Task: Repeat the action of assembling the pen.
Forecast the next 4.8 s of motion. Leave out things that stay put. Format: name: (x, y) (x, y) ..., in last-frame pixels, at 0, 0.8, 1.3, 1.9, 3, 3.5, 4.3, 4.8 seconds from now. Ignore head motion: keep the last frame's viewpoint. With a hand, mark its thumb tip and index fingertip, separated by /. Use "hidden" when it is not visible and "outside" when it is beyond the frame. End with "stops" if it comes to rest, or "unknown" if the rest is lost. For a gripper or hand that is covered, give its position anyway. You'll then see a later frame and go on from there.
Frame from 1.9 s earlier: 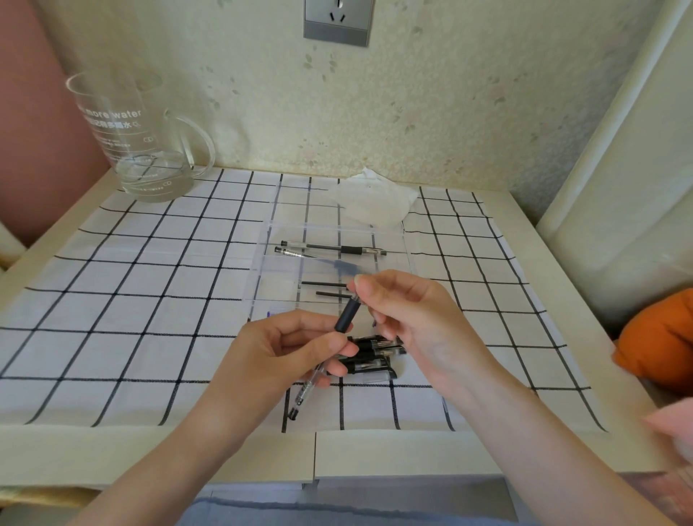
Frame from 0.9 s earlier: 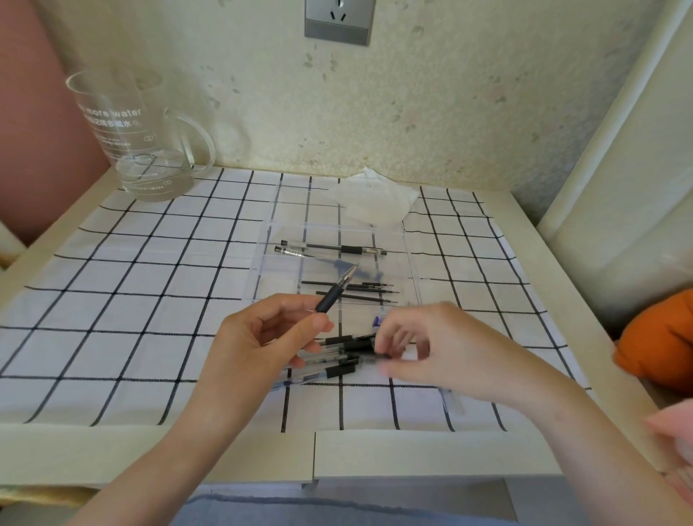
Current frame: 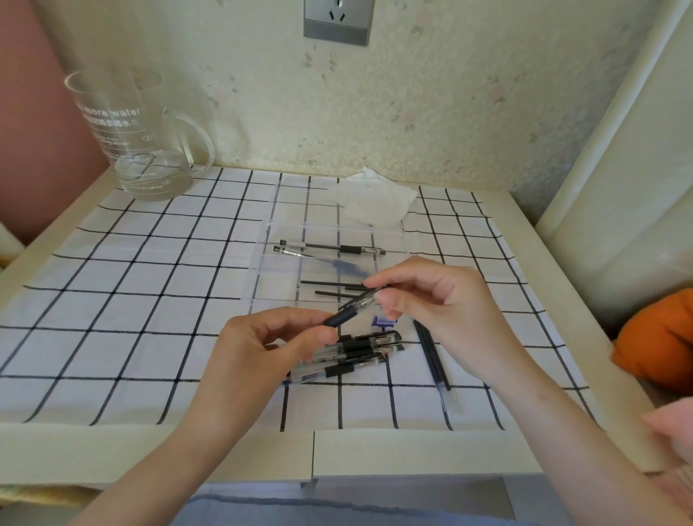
clear gel pen with black grip: (325, 324) (321, 331) (326, 321) (344, 259) (330, 257) (340, 256) stops
clear pen cap with black clip: (368, 296) (349, 314) (360, 306) (391, 239) hidden hidden hidden hidden
clear gel pen with black grip: (327, 372) (327, 372) (327, 372) (327, 372) (327, 377) (315, 340) (291, 335) (307, 324)
clear pen cap with black clip: (370, 361) (370, 361) (370, 361) (370, 361) (370, 367) (346, 323) (368, 336) (349, 366)
left hand: (337, 334)/(340, 322) (321, 330)/(330, 329) (329, 332)/(336, 320) (309, 308)/(297, 270) (336, 393)/(346, 369) (333, 346)/(343, 326) (323, 329)/(315, 309) (326, 322)/(330, 322)
right hand: (378, 297)/(364, 285) (362, 307)/(347, 300) (368, 302)/(354, 303) (403, 239)/(387, 233) (383, 256)/(356, 252) (352, 314)/(347, 316) (364, 340)/(366, 329) (344, 357)/(345, 343)

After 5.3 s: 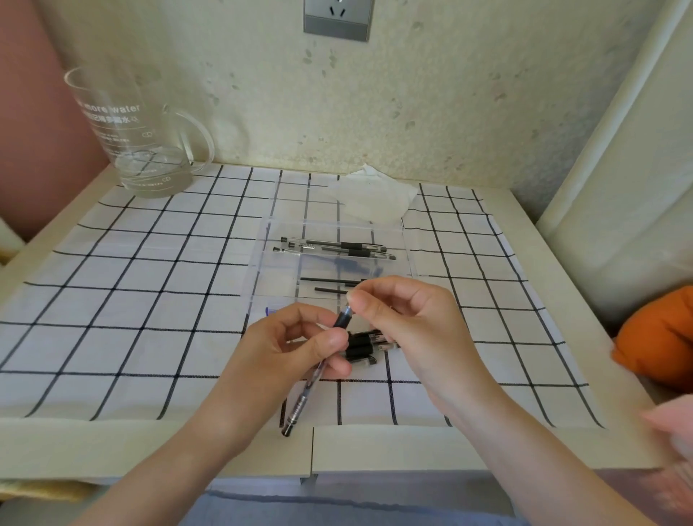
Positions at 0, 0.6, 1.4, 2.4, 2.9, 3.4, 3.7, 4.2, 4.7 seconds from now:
clear gel pen with black grip: (318, 369) (325, 331) (320, 333) (328, 330) (328, 323) (321, 313) (326, 316) (333, 324) (334, 328)
silver cone pen tip: (351, 307) (353, 299) (354, 294) (356, 297) (379, 267) (356, 394) (354, 377) stops
blue pen refill: hidden hidden hidden hidden (353, 289) (344, 287) (351, 289) (364, 290) (448, 311)
left hand: (344, 333)/(345, 322) (346, 333)/(339, 321) (327, 307)/(342, 322) (333, 317)/(350, 327) (328, 313)/(347, 322) (324, 311)/(334, 313) (330, 318)/(338, 315) (339, 323)/(348, 328) (339, 326)/(345, 330)
right hand: (347, 295)/(347, 297) (355, 288)/(348, 288) (358, 288)/(346, 285) (354, 292)/(345, 291) (372, 280)/(358, 273) (348, 409)/(355, 391) (351, 330)/(346, 323) (376, 283)/(361, 281) (465, 255)/(459, 267)

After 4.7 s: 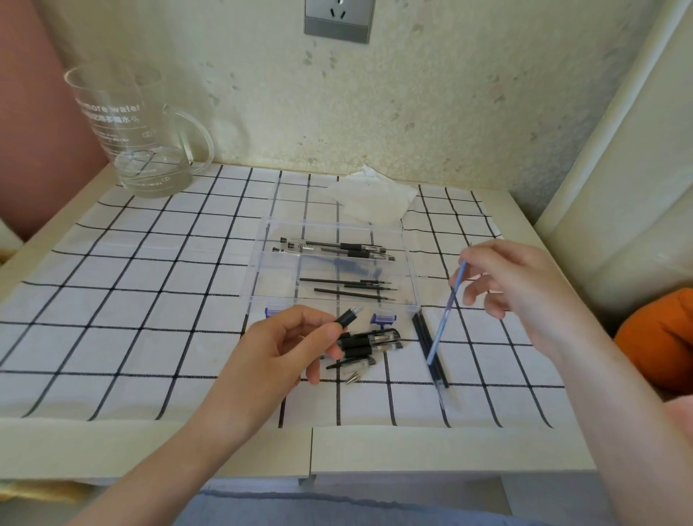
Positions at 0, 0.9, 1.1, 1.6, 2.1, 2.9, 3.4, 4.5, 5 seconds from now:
clear gel pen with black grip: (334, 329) (333, 328) (334, 329) (333, 328) (331, 327) (313, 318) (312, 318) (310, 325) (310, 314)
blue pen refill: (447, 312) (441, 361) stops
black pen refill: (351, 294) (351, 294) (351, 294) (366, 301) (352, 298) (383, 260) (386, 257) (389, 263) (331, 288)
left hand: (338, 326)/(345, 331) (335, 325)/(343, 331) (336, 327)/(344, 332) (336, 325)/(342, 331) (333, 323)/(342, 329) (322, 321)/(321, 312) (322, 318)/(321, 309) (328, 326)/(320, 314) (322, 316)/(317, 309)
right hand: (464, 256)/(458, 268) (415, 256)/(403, 254) (347, 302)/(345, 270) (348, 306)/(355, 298) (357, 301)/(354, 295) (426, 226)/(411, 232) (431, 226)/(419, 229) (416, 233)/(403, 242) (347, 370)/(344, 364)

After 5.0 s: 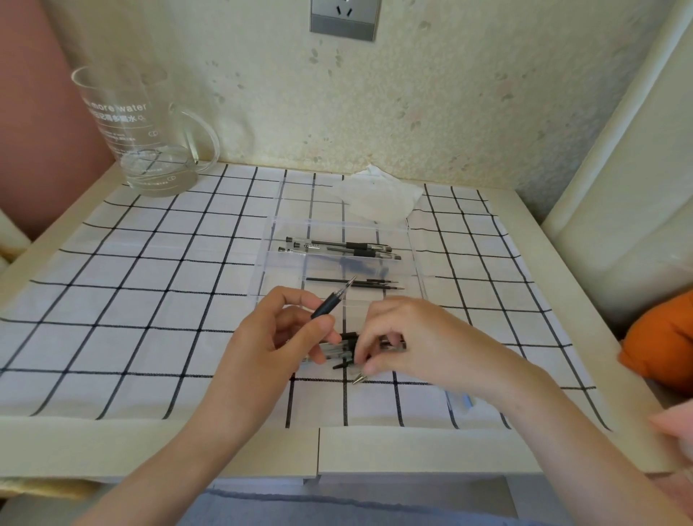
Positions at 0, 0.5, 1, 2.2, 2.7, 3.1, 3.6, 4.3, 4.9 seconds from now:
clear gel pen with black grip: (317, 314) (319, 315) (323, 321) (318, 347) (321, 339) (329, 323) (334, 324) (337, 322) (313, 306)
silver cone pen tip: (360, 379) (372, 326) (386, 268) hidden hidden (357, 285) (359, 296) (348, 283) (339, 274)
left hand: (329, 317)/(325, 309) (332, 317)/(327, 310) (333, 322)/(331, 313) (325, 310)/(356, 317) (325, 307)/(354, 323) (329, 311)/(349, 320) (337, 328)/(344, 318) (334, 323)/(347, 329) (310, 306)/(325, 306)
right hand: (354, 371)/(351, 365) (345, 367)/(343, 367) (391, 267)/(377, 260) (351, 297)/(356, 299) (353, 293)/(359, 298) (358, 296)/(346, 292) (360, 287)/(345, 291) (358, 285)/(349, 293) (353, 369)/(349, 357)

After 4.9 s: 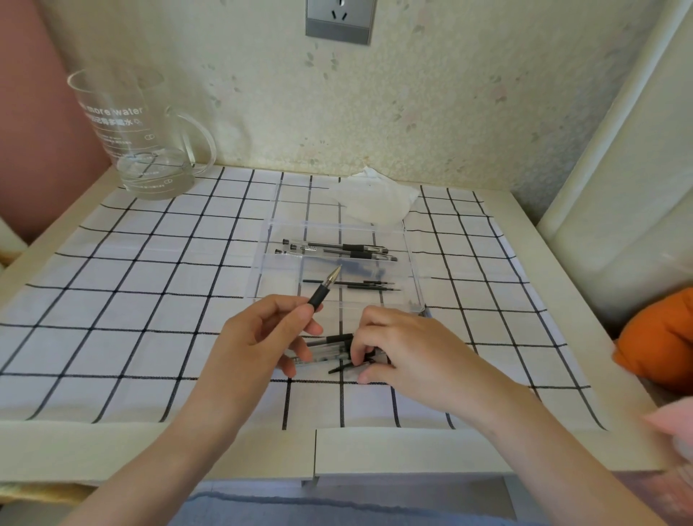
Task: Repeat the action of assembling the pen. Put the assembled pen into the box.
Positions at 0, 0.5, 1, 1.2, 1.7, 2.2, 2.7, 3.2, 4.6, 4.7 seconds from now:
clear gel pen with black grip: (309, 308) (310, 307) (328, 322) (332, 323) (330, 326) (368, 226) (324, 267) stops
clear pen cap with black clip: (353, 367) (362, 324) (380, 289) (370, 301) (357, 312) (426, 225) hidden hidden hidden hidden
silver cone pen tip: (335, 275) (336, 275) (362, 299) hidden hidden hidden hidden hidden hidden hidden
clear gel pen with black grip: hidden hidden hidden hidden hidden (343, 347) (343, 347) (338, 347) (311, 336) (306, 334)
clear pen cap with black clip: hidden hidden hidden hidden hidden hidden hidden hidden (354, 310) (368, 292)
left hand: (306, 308)/(321, 308) (309, 309)/(320, 307) (331, 328)/(338, 320) (333, 328)/(339, 323) (328, 328)/(337, 327) (301, 315)/(319, 310) (335, 372)/(349, 360) (336, 358)/(340, 351) (342, 328)/(359, 326) (338, 334)/(351, 317)
right hand: (349, 370)/(346, 358) (370, 326)/(366, 321) (389, 259)/(373, 275) (374, 277)/(361, 291) (360, 291)/(349, 302) (440, 218)/(419, 218) (390, 251)/(368, 229) (376, 268)/(351, 264) (354, 309)/(349, 308) (368, 292)/(361, 290)

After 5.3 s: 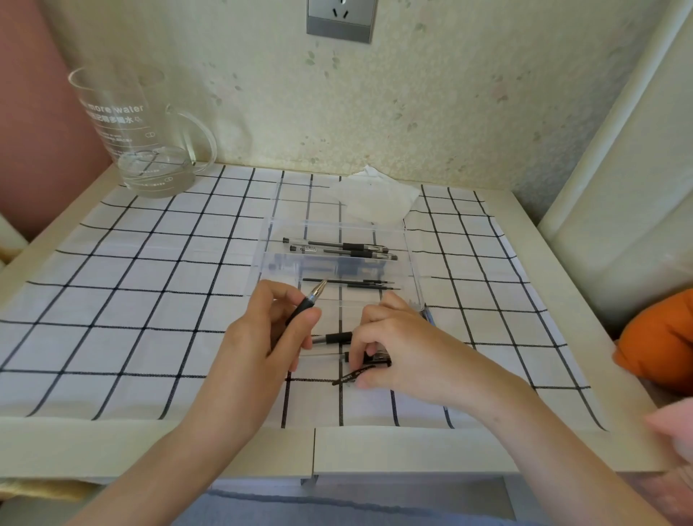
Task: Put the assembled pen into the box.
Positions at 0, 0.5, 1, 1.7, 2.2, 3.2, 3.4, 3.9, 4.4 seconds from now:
clear gel pen with black grip: (297, 316) (314, 313) (323, 320) (321, 339) (323, 324) (318, 315) (320, 314) (327, 319) (328, 326)
silver cone pen tip: (318, 290) (334, 297) (341, 300) (351, 292) (351, 289) (346, 382) stops
pale blue pen refill: hidden hidden hidden hidden hidden (339, 293) (341, 293) (350, 300) (466, 285)
left hand: (315, 312)/(308, 307) (326, 313)/(334, 319) (333, 320)/(328, 318) (332, 315)/(345, 300) (344, 328)/(326, 311) (331, 314)/(327, 308) (332, 319)/(329, 309) (337, 322)/(336, 315) (336, 327)/(337, 324)
right hand: (346, 384)/(345, 372) (342, 303)/(330, 296) (341, 297)/(338, 295) (353, 293)/(338, 287) (348, 294)/(335, 288) (338, 381)/(341, 371) (338, 388)/(342, 371) (358, 304)/(343, 297) (476, 217)/(472, 225)

